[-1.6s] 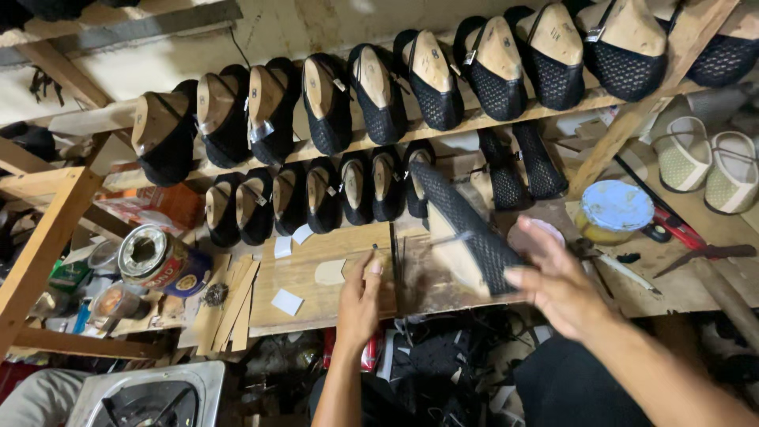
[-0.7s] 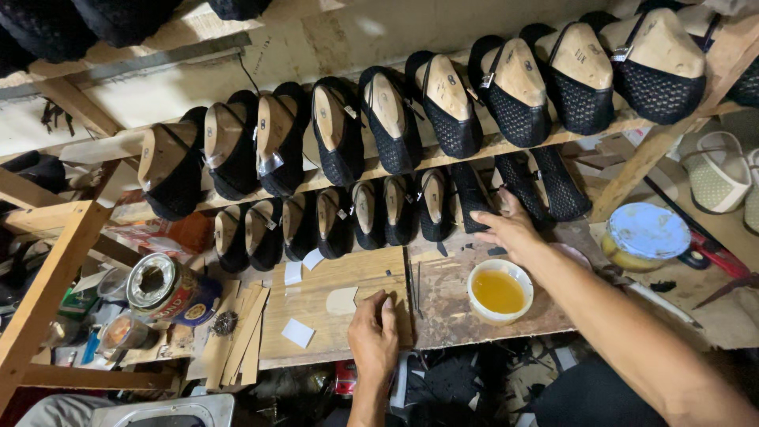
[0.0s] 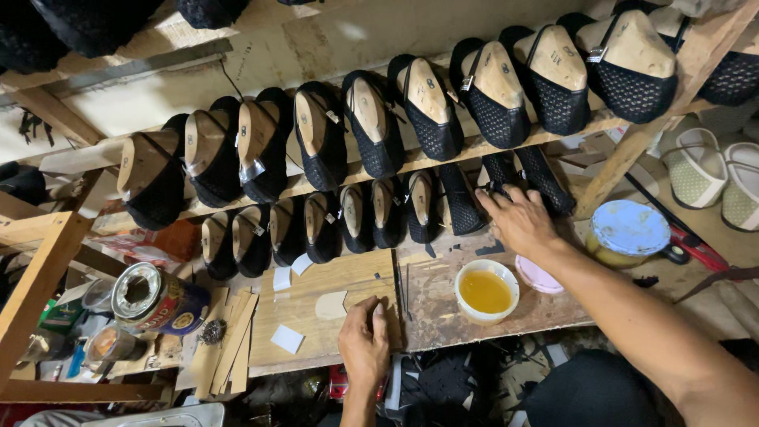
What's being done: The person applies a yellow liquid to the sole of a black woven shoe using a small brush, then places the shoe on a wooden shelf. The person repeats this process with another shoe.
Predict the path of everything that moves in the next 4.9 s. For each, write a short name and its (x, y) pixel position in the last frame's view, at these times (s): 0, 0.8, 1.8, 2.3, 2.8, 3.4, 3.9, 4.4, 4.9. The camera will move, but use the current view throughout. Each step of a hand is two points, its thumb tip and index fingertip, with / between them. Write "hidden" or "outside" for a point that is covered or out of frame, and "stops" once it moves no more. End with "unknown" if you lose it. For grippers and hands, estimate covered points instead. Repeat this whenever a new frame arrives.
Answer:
black woven shoe on wooden last: (421, 205) (421, 205) (411, 222) (410, 343) (416, 388) (419, 400) (431, 413) (423, 388) (439, 400)
left hand: (379, 309)/(374, 299) (413, 255)/(390, 231) (396, 247)/(402, 237) (379, 371)/(408, 337) (397, 408)/(418, 359) outside/(413, 362) (397, 389)/(415, 356) (396, 343)/(407, 312) (413, 345)/(424, 309)
right hand: (496, 229)/(479, 188) (537, 317)/(541, 286) (559, 352)/(557, 328) (556, 359)/(552, 340) (550, 372)/(547, 347) (542, 371)/(539, 346) (481, 330)/(490, 291) (477, 328)/(491, 312) (485, 424)/(458, 374)

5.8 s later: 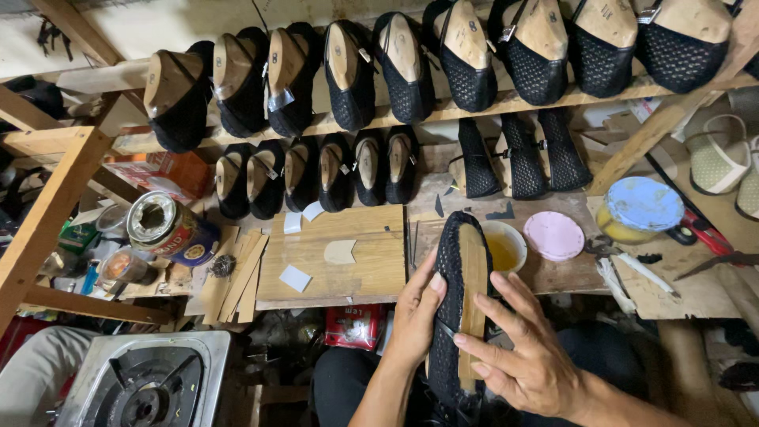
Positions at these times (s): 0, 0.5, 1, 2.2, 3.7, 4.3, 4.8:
black woven shoe on wooden last: (461, 308) (463, 328) (441, 323) (453, 348) stops
left hand: (441, 278)/(441, 248) (444, 292)/(457, 263) (414, 296)/(416, 261) (432, 305)/(450, 274) (442, 324)/(440, 278) (440, 329)/(439, 282) (437, 331)/(438, 285)
right hand: (480, 359)/(461, 337) (486, 321)/(468, 303) (491, 278)/(486, 259) (472, 342)/(450, 320) (455, 308)/(445, 266) (460, 313)/(449, 290) (465, 298)/(454, 273)

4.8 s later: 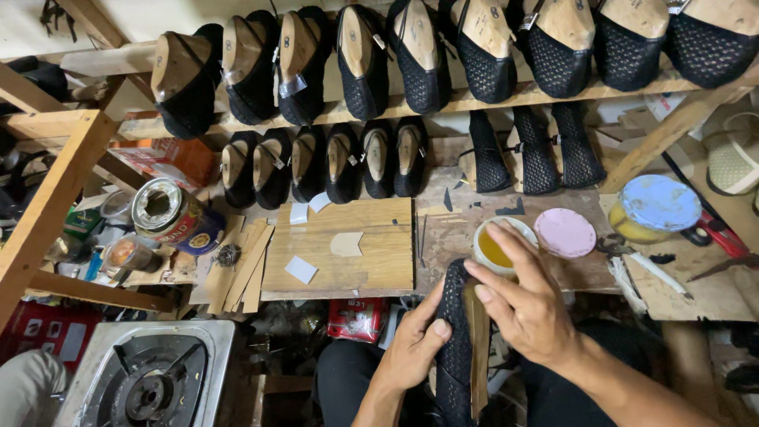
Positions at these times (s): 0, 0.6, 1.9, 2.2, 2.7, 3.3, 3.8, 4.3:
black woven shoe on wooden last: (461, 344) (436, 325) (444, 291) (438, 295) (438, 298) (426, 297) (427, 294) (454, 291)
left hand: (449, 324)/(449, 278) (376, 295)/(435, 279) (415, 276)/(425, 250) (409, 277)/(423, 253) (413, 283)/(415, 251) (392, 288)/(401, 256) (393, 283)/(403, 253) (424, 275)/(432, 246)
right hand: (480, 292)/(469, 267) (513, 288)/(506, 253) (451, 375)/(426, 327) (448, 375)/(426, 347) (453, 376)/(431, 354) (476, 309)/(470, 290) (494, 262)/(507, 256) (466, 359)/(443, 301)

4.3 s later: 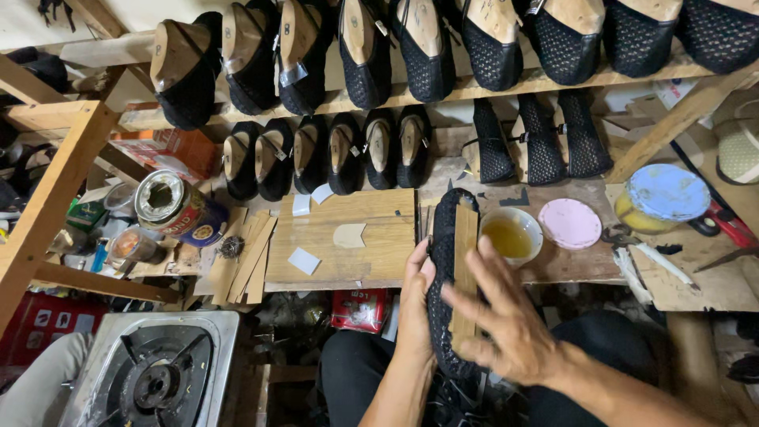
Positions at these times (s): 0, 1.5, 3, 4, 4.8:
black woven shoe on wooden last: (455, 282) (436, 309) (460, 320) (443, 330) (457, 332)
left hand: (426, 266)/(434, 237) (406, 295)/(408, 255) (434, 296)/(438, 265) (412, 296)/(428, 273) (431, 307)/(440, 276)
right hand: (468, 350)/(445, 292) (485, 263)/(497, 228) (469, 322)/(454, 302) (517, 263)/(514, 270) (471, 330)/(455, 304)

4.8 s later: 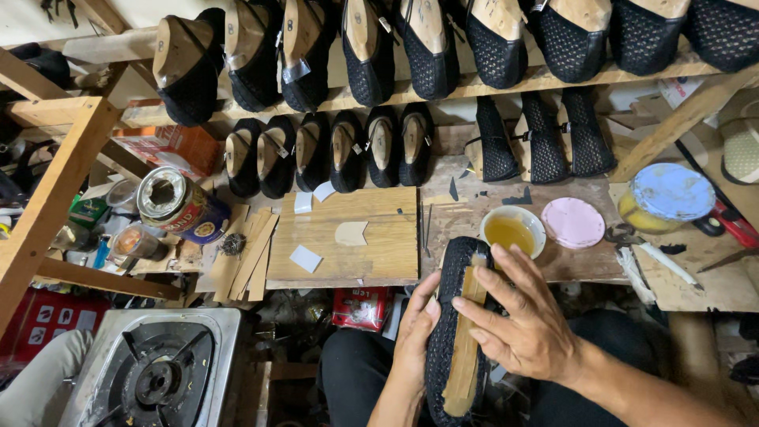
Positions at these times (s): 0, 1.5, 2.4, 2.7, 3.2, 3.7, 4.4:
black woven shoe on wooden last: (459, 330) (443, 337) (450, 340) (452, 342) (441, 324) (435, 305) (459, 303)
left hand: (433, 305)/(443, 274) (411, 313)/(435, 283) (418, 305)/(444, 280) (420, 304)/(449, 279) (405, 289)/(433, 270) (401, 285)/(423, 256) (429, 278)/(455, 254)
right hand: (473, 328)/(458, 302) (515, 249)/(516, 248) (494, 293)/(473, 271) (494, 303)/(475, 273) (482, 304)/(483, 285) (511, 260)/(511, 272) (461, 397)/(435, 361)

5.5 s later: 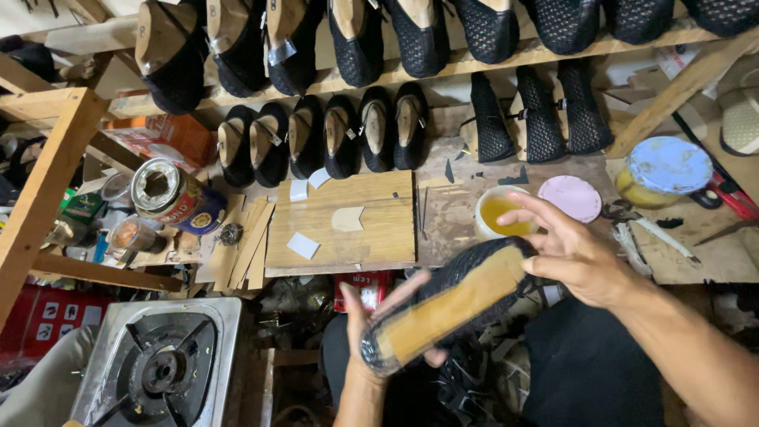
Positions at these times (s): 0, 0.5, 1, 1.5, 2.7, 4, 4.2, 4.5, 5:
black woven shoe on wooden last: (448, 305) (427, 298) (442, 268) (445, 270) (454, 252) (460, 260) (459, 265) (458, 268) (436, 281)
left hand: (340, 289)/(429, 276) (394, 317)/(415, 274) (418, 284)/(418, 246) (422, 284)/(422, 248) (429, 261)/(431, 228) (432, 259)/(445, 235) (433, 263)/(447, 241) (429, 265)/(448, 243) (399, 294)/(421, 253)
right hand: (528, 268)/(509, 197) (493, 242)/(502, 224) (458, 360)/(437, 323) (459, 350)/(440, 324) (460, 338)/(441, 306) (462, 347)/(442, 316) (463, 353)/(441, 330) (471, 363)/(450, 342) (505, 255)/(508, 245)

